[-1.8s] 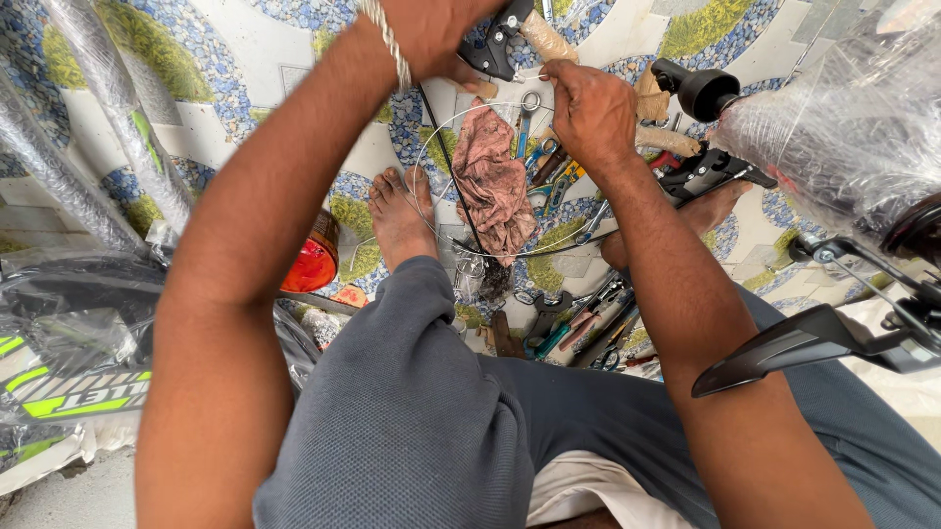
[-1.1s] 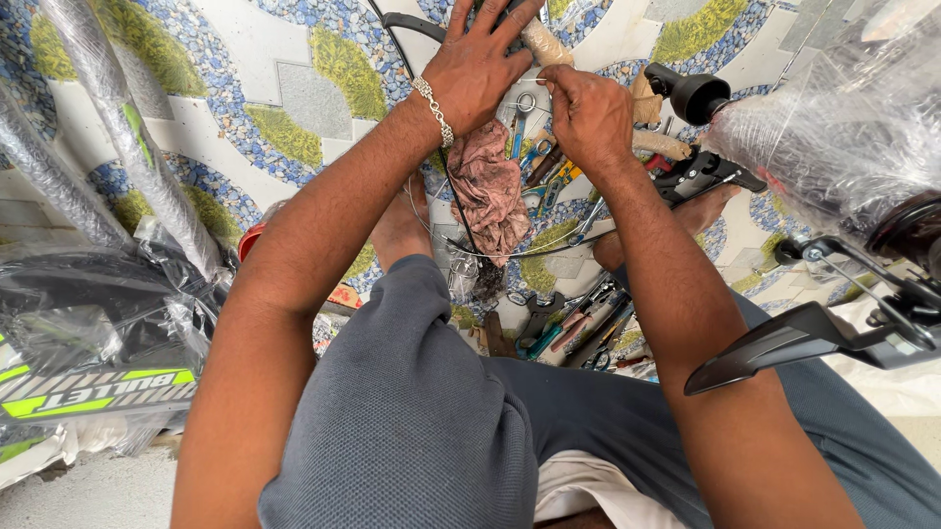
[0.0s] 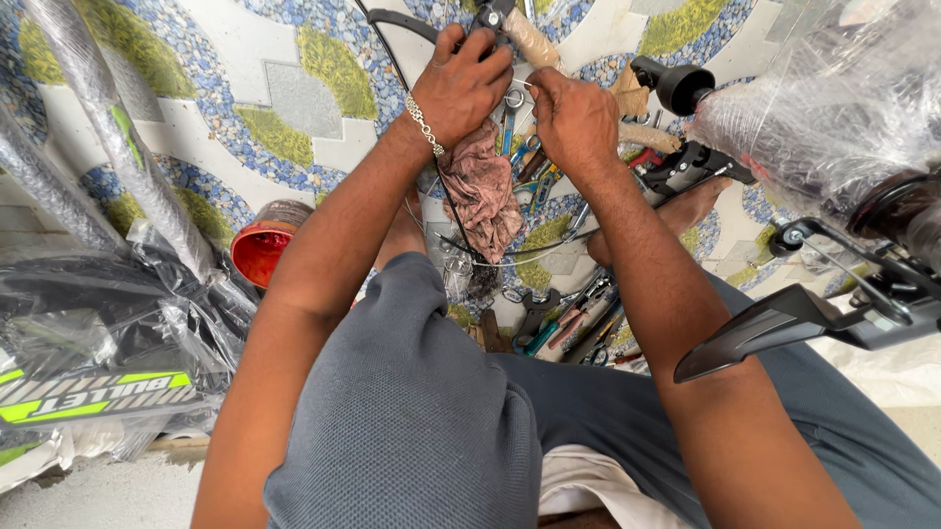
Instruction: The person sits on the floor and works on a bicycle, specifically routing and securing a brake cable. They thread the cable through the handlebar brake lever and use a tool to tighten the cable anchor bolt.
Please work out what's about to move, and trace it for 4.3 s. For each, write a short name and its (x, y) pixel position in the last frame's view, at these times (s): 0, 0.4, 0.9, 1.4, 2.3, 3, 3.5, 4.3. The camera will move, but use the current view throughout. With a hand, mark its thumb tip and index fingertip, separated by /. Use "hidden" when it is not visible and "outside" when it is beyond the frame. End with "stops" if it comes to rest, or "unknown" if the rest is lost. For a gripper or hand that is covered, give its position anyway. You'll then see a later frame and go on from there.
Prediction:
long silver inner brake cable: (438, 240) (439, 248) (438, 250) (437, 252) (435, 254) (436, 254) (433, 253) (488, 281)
left hand: (494, 86)/(498, 71) (487, 84)/(491, 68) (493, 88)/(493, 71) (489, 88)/(491, 74) (484, 84)/(488, 68) (481, 83)/(483, 71) (480, 80)/(484, 62) (473, 84)/(483, 73)
right hand: (532, 85)/(534, 84) (517, 86)/(519, 78) (505, 89)/(506, 79) (504, 90)/(503, 86) (500, 84)/(500, 90) (500, 80)/(497, 101) (502, 77)/(494, 96) (549, 158)/(551, 142)

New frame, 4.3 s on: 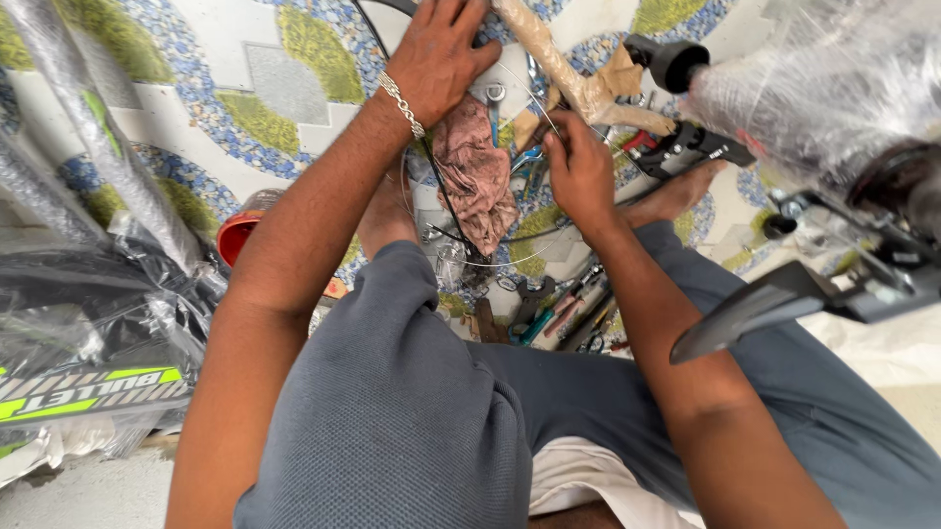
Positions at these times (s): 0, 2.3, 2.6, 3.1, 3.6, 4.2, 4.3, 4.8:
long silver inner brake cable: (493, 263) (860, 373) (854, 384) (895, 476) (933, 502) (939, 496) (935, 525) (817, 482)
long black cable housing: (375, 32) (375, 32) (375, 32) (375, 32) (375, 32) outside (400, 30) outside
left hand: (472, 61)/(482, 48) (231, 144)/(219, 72) (449, 200)/(378, 107) (495, 221)/(512, 158) (463, 225)/(448, 203) (465, 240)/(457, 228) (489, 224)/(485, 209) (731, 438)/(767, 418)
right hand: (551, 135)/(553, 119) outside outside (871, 469)/(915, 466) outside/(882, 480) outside/(882, 497) outside/(870, 514) (825, 511)/(850, 501)

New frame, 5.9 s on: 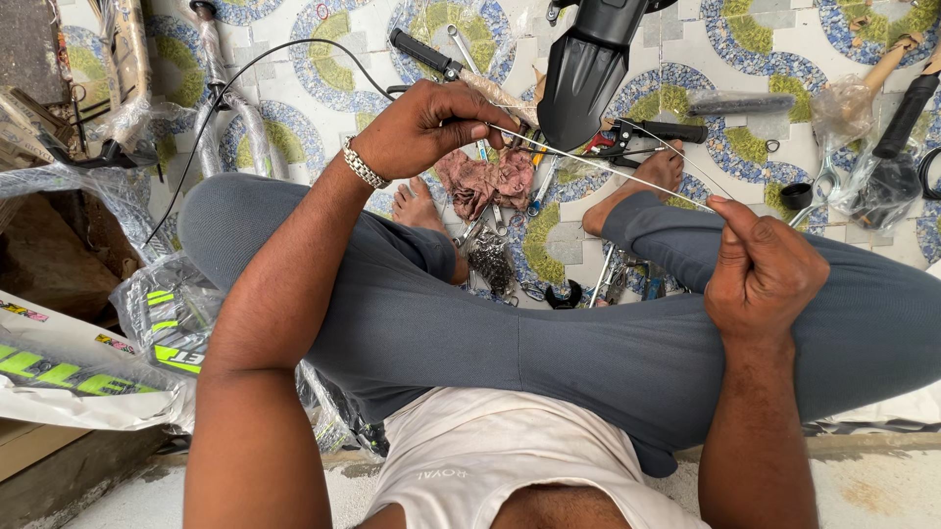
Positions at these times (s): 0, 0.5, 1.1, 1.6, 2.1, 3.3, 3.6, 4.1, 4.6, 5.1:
long silver inner brake cable: (610, 170) (616, 170) (741, 191) (702, 187) (634, 191) (544, 162) (505, 147) (536, 193) (529, 142) (530, 132)
long black cable housing: (287, 44) (286, 46) (333, 73) (384, 86) (390, 75) (317, 64) (213, 91) (379, 93) (381, 78) (350, 32)
left hand: (488, 133)/(515, 126) (486, 132)/(513, 125) (559, 231)/(580, 220) (526, 227)/(531, 217) (546, 219)/(553, 211) (539, 215)/(543, 191) (531, 221)/(552, 189) (513, 169)/(509, 165) (493, 136)/(487, 138) (486, 124)/(478, 135)
right hand: (731, 212)/(720, 200) (733, 215)/(723, 196) (585, 244)/(588, 220) (621, 273)/(629, 250) (612, 261)/(593, 253) (565, 216)/(558, 211) (546, 206)/(554, 203) (544, 222)/(539, 186) (537, 179)/(533, 158) (542, 145)/(536, 130)

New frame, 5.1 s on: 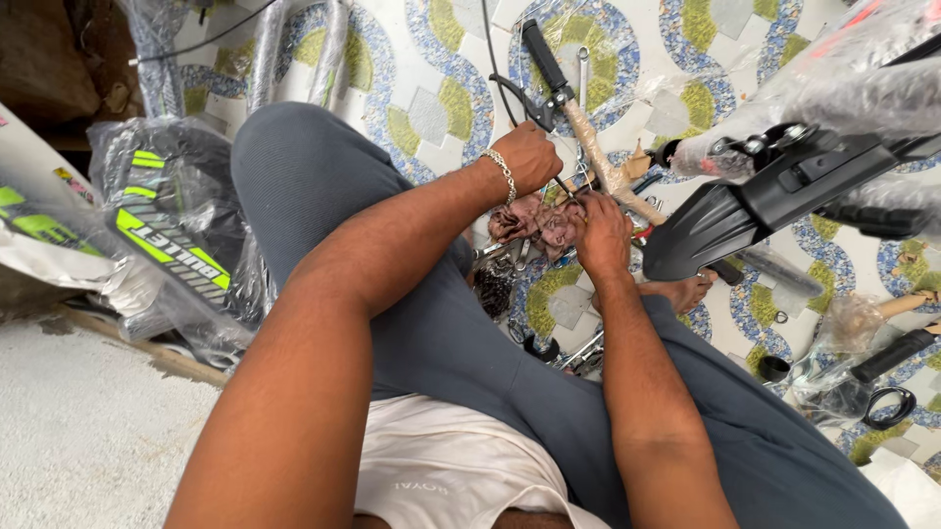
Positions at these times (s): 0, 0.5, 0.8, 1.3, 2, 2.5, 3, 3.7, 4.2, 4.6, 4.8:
long silver inner brake cable: (576, 198) hidden hidden hidden hidden hidden (583, 172) (555, 135) (548, 138) hidden hidden
long black cable housing: (487, 22) (480, 17) (488, 11) outside (414, 64) (417, 171) (455, 282) (459, 285) (469, 264) (472, 252) (476, 227)
left hand: (545, 170)/(532, 174) (548, 167)/(530, 170) (555, 174)/(539, 177) (562, 175)/(547, 178) (526, 207)/(515, 202) (570, 280)/(565, 268) (553, 177)/(572, 153) (531, 116)/(550, 114) (528, 123)/(547, 117) (535, 123)/(548, 110) (532, 135)/(550, 116)
right hand: (579, 216)/(582, 200) (583, 202)/(582, 182) (569, 192)/(570, 183) (561, 204)/(562, 201) (582, 216)/(592, 205) (617, 209)/(608, 199) (617, 208)/(609, 198) (577, 151)/(574, 152) (573, 147)/(560, 149) (551, 134)/(535, 137) (497, 203)/(506, 187)

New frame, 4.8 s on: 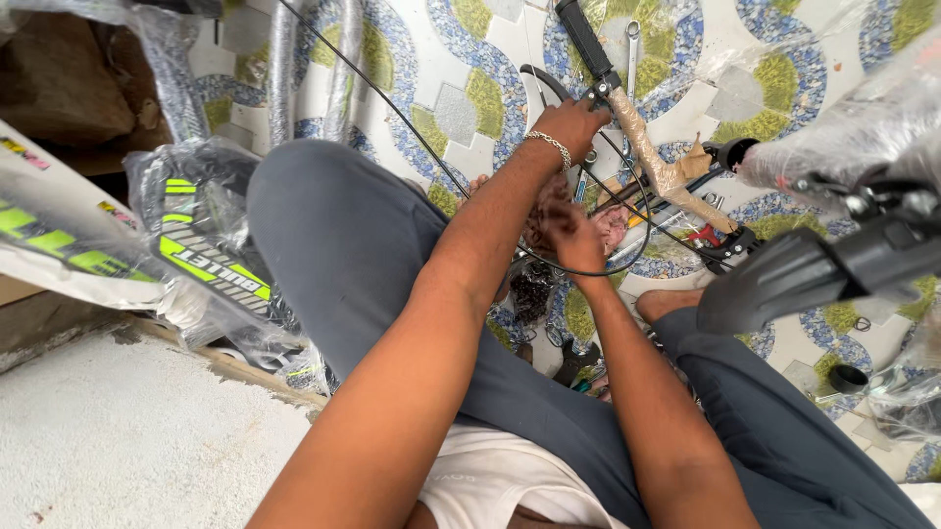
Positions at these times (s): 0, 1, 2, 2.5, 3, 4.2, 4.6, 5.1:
long black cable housing: (522, 248) (653, 229) outside (823, 236) stops
short black cable housing: (647, 220) hidden hidden hidden (612, 201) (616, 263) (562, 247) (512, 192)
short silver inner brake cable: hidden hidden hidden hidden (662, 250) (715, 304) (829, 348) (735, 343)
left hand: (580, 146)/(601, 123) (514, 179)/(521, 139) unknown
right hand: (543, 224)/(553, 204) (793, 259)/(769, 269) (840, 283)/(826, 261) (767, 286)/(765, 276) (655, 268)/(687, 254) (730, 313)/(728, 307) (925, 405)/(914, 383) outside

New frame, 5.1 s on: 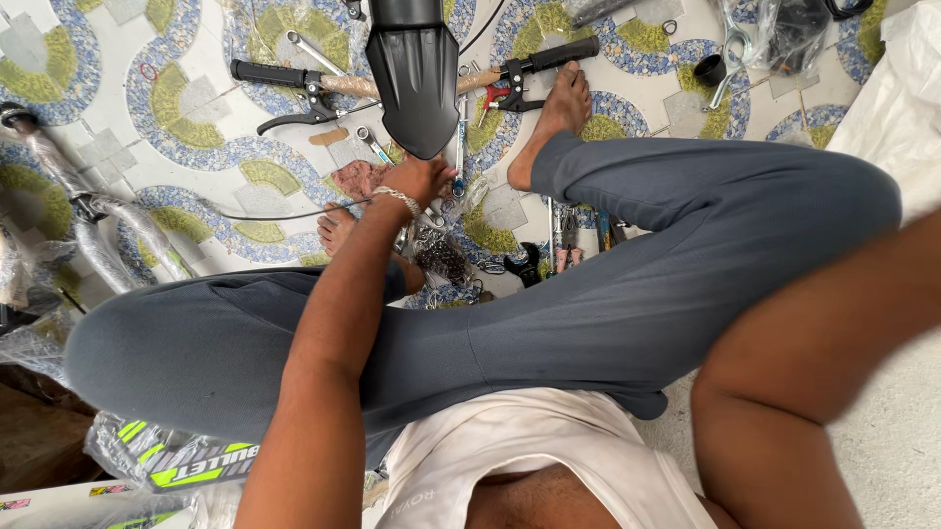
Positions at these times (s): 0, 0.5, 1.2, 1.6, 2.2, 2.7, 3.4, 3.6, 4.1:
short silver inner brake cable: (528, 138) (491, 194) (525, 136) (516, 155) (501, 146) (495, 133) (492, 137) (494, 141) (544, 226)
left hand: (455, 170)/(439, 176) (473, 118)/(476, 146) (528, 114)/(530, 114) (526, 125)/(521, 123) (494, 114)/(494, 101) (505, 84)/(510, 64) (489, 84)/(505, 72) (490, 89)/(501, 76) (491, 90)/(496, 77)
right hand: (923, 29)/(932, 14) (535, 127)/(541, 90) (517, 194)/(513, 191) (511, 198)/(509, 197) (506, 179)/(511, 152) (505, 173)/(493, 138) (498, 169)/(491, 136) (496, 174)/(488, 144) (520, 98)/(515, 112)

